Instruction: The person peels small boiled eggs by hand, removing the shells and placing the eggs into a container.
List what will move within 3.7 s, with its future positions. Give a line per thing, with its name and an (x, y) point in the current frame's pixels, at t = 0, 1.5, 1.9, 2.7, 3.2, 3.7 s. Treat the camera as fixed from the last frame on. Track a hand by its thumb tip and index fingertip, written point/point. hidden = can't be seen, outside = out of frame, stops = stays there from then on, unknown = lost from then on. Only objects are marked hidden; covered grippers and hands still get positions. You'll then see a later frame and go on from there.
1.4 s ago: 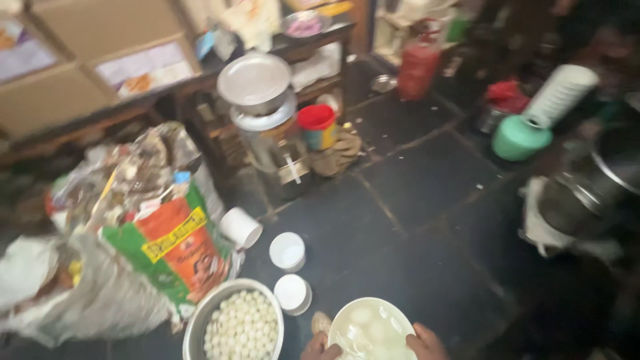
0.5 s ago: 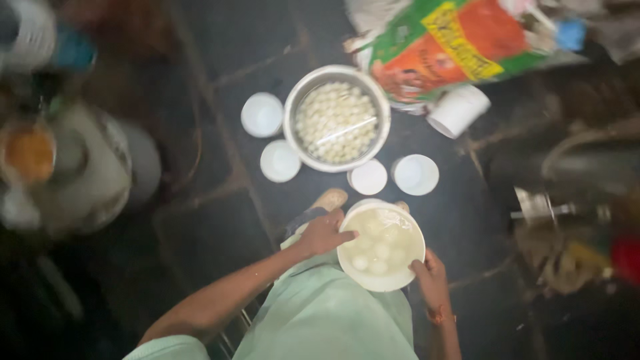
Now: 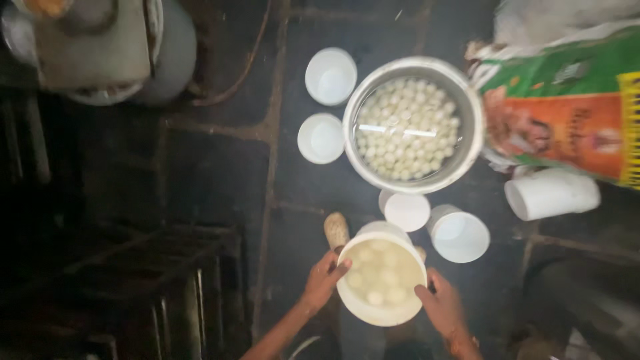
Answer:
white tub of eggs in water: (381, 278) (355, 238) stops
upside-down white plastic bucket: (405, 209) (405, 209) (486, 249) (499, 268) (491, 348) (503, 302)
open white stacked plastic tubs: (459, 235) (577, 283) (592, 259) (612, 215) stops
left hand: (350, 257)/(347, 260) (500, 284)/(489, 249) (513, 284)/(521, 244) (489, 273)/(474, 250) outside/(484, 359) (494, 319)/(489, 294)
right hand: (416, 286)/(419, 280) (530, 297)/(558, 287) (565, 294)/(558, 276) (536, 262)/(530, 246) outside (593, 267)/(576, 257)

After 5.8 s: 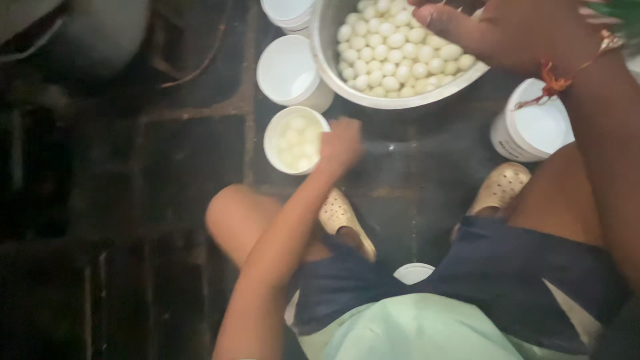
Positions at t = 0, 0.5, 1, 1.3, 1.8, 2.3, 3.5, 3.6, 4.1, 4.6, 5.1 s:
white tub of eggs in water: (297, 140) (273, 141) (317, 158) (363, 171) (393, 177) (382, 201) stops
open white stacked plastic tubs: (535, 120) (535, 120) (535, 120) (535, 120) (535, 120) (535, 120) (535, 120) (535, 120) (535, 120) (512, 134) (464, 146)
left hand: (353, 141)/(353, 128) (306, 152)/(299, 153) (348, 179)/(344, 178) (384, 203)/(384, 202) (414, 222)/(414, 218) (408, 237)/(411, 215) (354, 243)/(370, 208) (350, 238)/(362, 206) (360, 202)/(368, 176) (368, 193)/(371, 169) (363, 193)/(369, 167)
right hand: (426, 17)/(431, 1) (456, 37)/(456, 23) (425, 66)/(425, 48) (425, 71)/(426, 54) (431, 71)/(431, 51) (390, 111)/(383, 78) (406, 162)/(397, 133) (407, 148)/(401, 120) (403, 140)/(408, 117) (464, 166)/(477, 156) (386, 175)/(390, 163)

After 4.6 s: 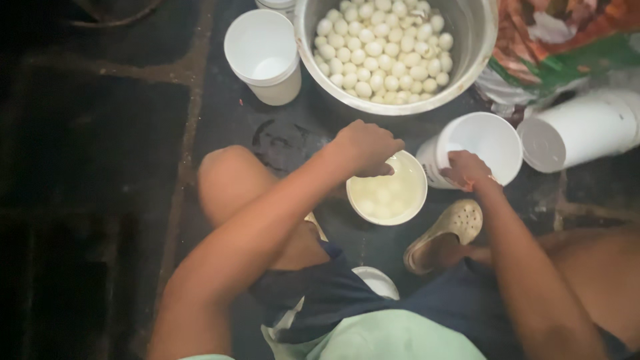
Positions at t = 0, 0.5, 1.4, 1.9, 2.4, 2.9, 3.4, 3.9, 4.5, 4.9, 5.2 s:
small boiled egg: hidden hidden hidden (452, 157) (448, 154) (444, 152) stops
small boiled egg: hidden hidden hidden hidden hidden hidden hidden (449, 153) (483, 128) stops
left hand: (388, 175)/(390, 153) (389, 173)/(396, 149) (387, 171)/(400, 144) (389, 179)/(398, 152) (387, 185)/(393, 159) (390, 180)/(395, 154) (393, 182)/(403, 155) (394, 184)/(400, 156) (386, 182)/(397, 156) stops
right hand: (441, 171)/(450, 165) (379, 170)/(382, 160) (378, 163)/(365, 157) (461, 143)/(453, 142) (438, 160)/(438, 164) (351, 197)/(354, 189) (404, 168)/(396, 161) (481, 160)/(474, 156) (370, 213)/(370, 191) (369, 210)/(370, 195) (360, 200)/(363, 183)

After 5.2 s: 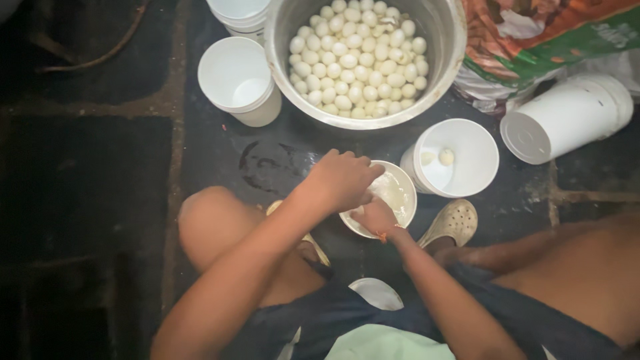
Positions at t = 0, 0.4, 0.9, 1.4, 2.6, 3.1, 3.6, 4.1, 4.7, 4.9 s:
small boiled egg: hidden hidden (427, 164) (449, 138) stops
small boiled egg: hidden hidden hidden hidden hidden (396, 169) (403, 164) (404, 165) (410, 187) (407, 182)
left hand: (366, 200)/(375, 176) (370, 200)/(376, 177) (375, 203)/(380, 177) (377, 203)/(383, 177) (368, 199)/(378, 177) (374, 206)/(380, 175) (375, 209)/(382, 180) (374, 207)/(396, 163) (413, 207)/(425, 172) (414, 199)/(421, 168)
right hand: (352, 213)/(354, 195) (350, 213)/(356, 201) (416, 168)/(413, 162) (384, 185)/(379, 178) (362, 208)/(364, 192) (390, 171)/(402, 160) (391, 171)/(405, 156) (412, 170)/(405, 164) (427, 190)/(409, 178) (412, 198)/(413, 169)

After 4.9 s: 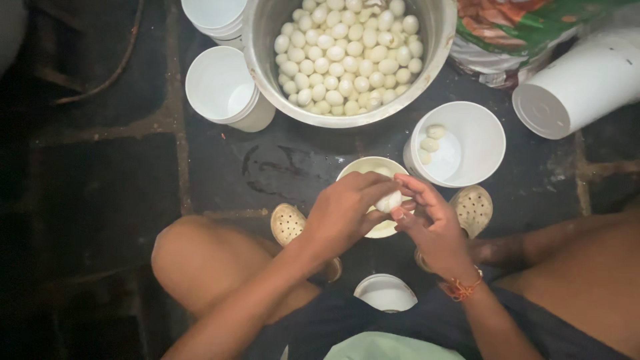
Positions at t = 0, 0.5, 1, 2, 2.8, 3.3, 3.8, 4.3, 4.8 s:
small boiled egg: (388, 198) (387, 199) (387, 195) (392, 195) (386, 170) (406, 189) (400, 191) (389, 208) (441, 167)
left hand: (394, 217)/(398, 184) (385, 217)/(382, 184) (381, 213)/(383, 184) (378, 221)/(385, 184) (378, 196)/(373, 153) (394, 212)/(397, 173) (397, 214)/(394, 178) (390, 225)/(393, 191) (354, 200)/(354, 172)
right hand: (396, 213)/(398, 180) (382, 211)/(386, 186) (378, 212)/(385, 185) (407, 207)/(394, 186) (390, 208)/(394, 182) (397, 203)/(404, 178) (420, 193)/(414, 178) (401, 192)/(380, 190) (377, 199)/(377, 193)

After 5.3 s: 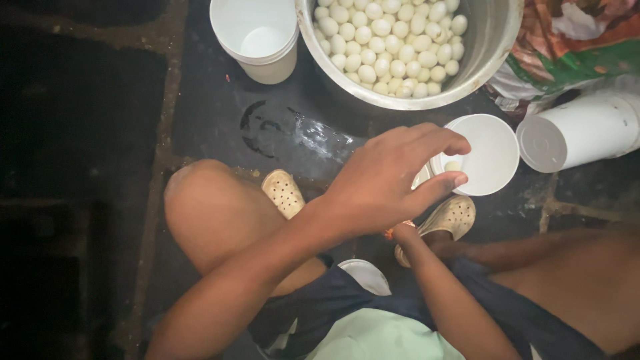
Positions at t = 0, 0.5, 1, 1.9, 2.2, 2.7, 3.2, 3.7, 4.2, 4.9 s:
small boiled egg: hidden hidden hidden (443, 193) (446, 196) (420, 191) (424, 188) (425, 193) (431, 194) (436, 186)
left hand: (458, 179)/(461, 150) (444, 180)/(447, 149) (418, 179)/(421, 147) (435, 215)/(453, 174) (442, 215)/(453, 182) (432, 209)/(431, 173) (429, 208)/(429, 175) (434, 215)/(434, 181) (428, 218)/(448, 170) (440, 207)/(441, 173)
right hand: (369, 202)/(375, 186) (371, 201)/(374, 185) (396, 184)/(397, 179) (461, 185)/(444, 176) (452, 199)/(438, 184) (437, 190)/(418, 183) (439, 186)/(423, 180) (439, 186)/(426, 186) (439, 186)/(428, 184) (428, 201)/(435, 169)

